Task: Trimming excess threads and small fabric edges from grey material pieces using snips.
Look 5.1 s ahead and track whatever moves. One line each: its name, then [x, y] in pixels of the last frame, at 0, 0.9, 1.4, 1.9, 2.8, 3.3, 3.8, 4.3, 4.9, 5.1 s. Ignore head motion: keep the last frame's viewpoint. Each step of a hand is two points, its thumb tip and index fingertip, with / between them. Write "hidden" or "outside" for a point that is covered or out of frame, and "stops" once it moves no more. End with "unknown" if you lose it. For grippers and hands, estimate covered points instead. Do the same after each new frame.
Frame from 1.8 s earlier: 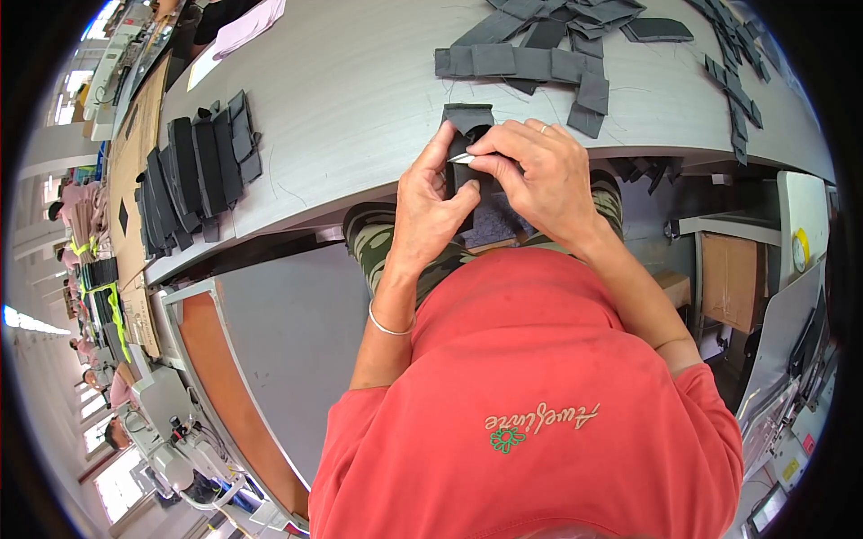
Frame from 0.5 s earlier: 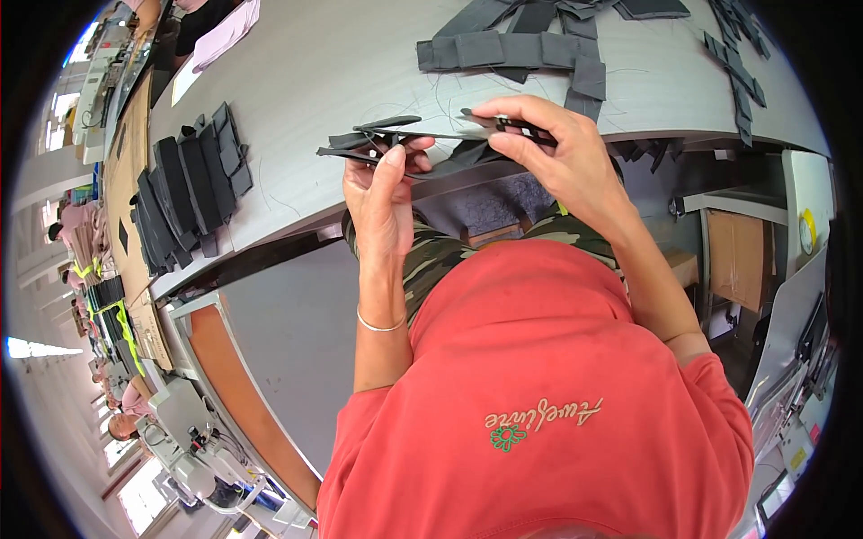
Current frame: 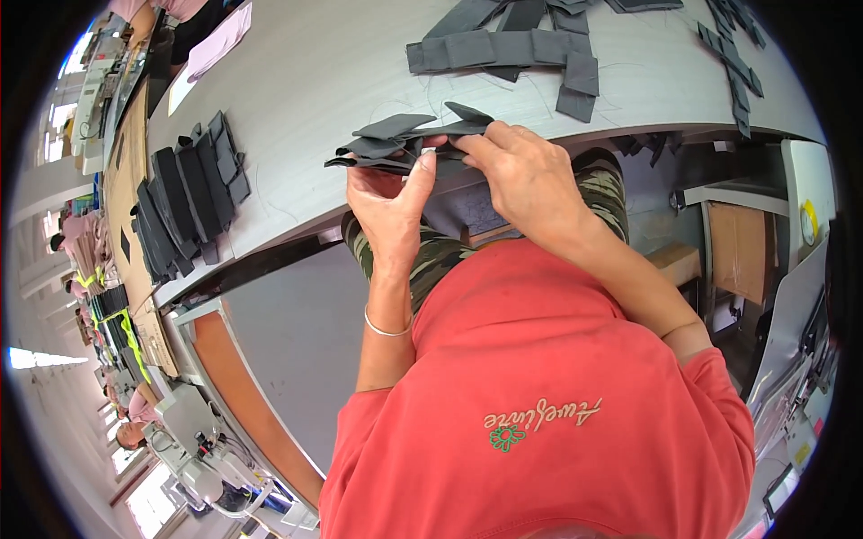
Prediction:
grey fabric strap piece: [402, 141] [406, 149] [417, 151] [421, 151] [427, 155] [453, 146] [430, 166] [444, 171] [451, 177] [452, 177]
thread snips with yellow-green ribbon: [483, 156] [477, 140] [483, 134] [485, 138] [497, 133] [501, 91] [479, 170] [477, 128] [473, 141] [478, 130]
left hand: [429, 154]/[403, 127] [412, 156]/[375, 115] [374, 154]/[411, 135] [441, 171]/[416, 114] [447, 174]/[430, 122] [455, 164]/[434, 130] [401, 146]/[421, 150] [420, 152]/[435, 160] [429, 158]/[440, 170] [430, 158]/[442, 173]
right hand: [477, 162]/[467, 146] [481, 139]/[467, 132] [480, 142]/[466, 130] [478, 142]/[471, 134] [477, 144]/[476, 127] [459, 100]/[463, 97] [471, 167]/[445, 157] [482, 135]/[458, 119] [481, 140]/[458, 132] [486, 130]/[464, 127]

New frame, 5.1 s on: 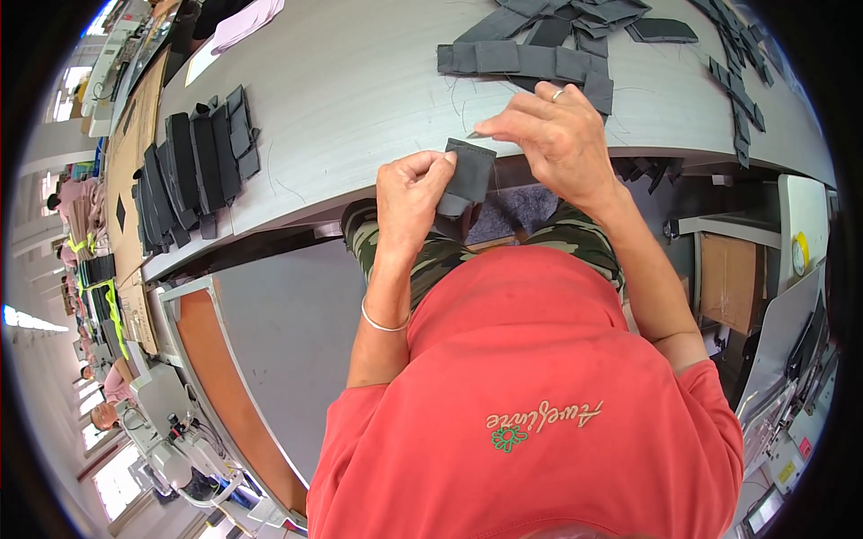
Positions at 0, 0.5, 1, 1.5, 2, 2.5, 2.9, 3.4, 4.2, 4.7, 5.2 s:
grey fabric strap piece: [467, 175] [452, 170] [455, 172] [423, 138] [432, 138] [432, 138] [437, 131] [437, 139] [435, 133] [447, 135] [450, 136]
thread snips with yellow-green ribbon: [499, 132] [506, 146] [527, 122] [513, 159] [499, 155] [493, 156] [481, 167] [498, 184] [501, 154] [485, 130] [493, 126]
left hand: [448, 154]/[456, 171] [433, 150]/[444, 169] [450, 181]/[440, 149] [428, 158]/[407, 155] [438, 155]/[415, 152] [441, 152]/[418, 151] [449, 159]/[428, 155] [436, 150]/[407, 134] [440, 150]/[430, 131] [450, 154]/[441, 139] [451, 155]/[445, 139]
right hand: [506, 133]/[486, 127] [510, 146]/[497, 137] [526, 125]/[508, 113] [506, 164]/[488, 155] [494, 155]/[481, 144] [492, 159]/[484, 150] [478, 166]/[472, 156] [478, 184]/[473, 172] [485, 168]/[481, 150] [477, 133]/[484, 124] [482, 130]/[488, 121]

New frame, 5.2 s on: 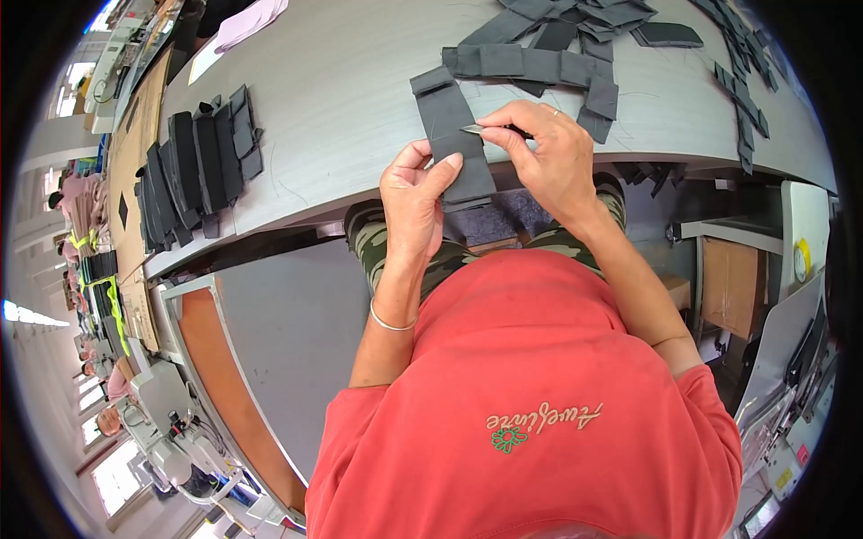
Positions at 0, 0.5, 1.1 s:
grey fabric strap piece: [453, 140] [461, 140] [433, 157]
thread snips with yellow-green ribbon: [496, 131] [482, 144] [510, 118]
left hand: [455, 159]/[448, 142] [467, 168]/[463, 145] [434, 187]/[436, 163]
right hand: [486, 135]/[491, 125] [477, 146]/[480, 136] [499, 119]/[493, 112]

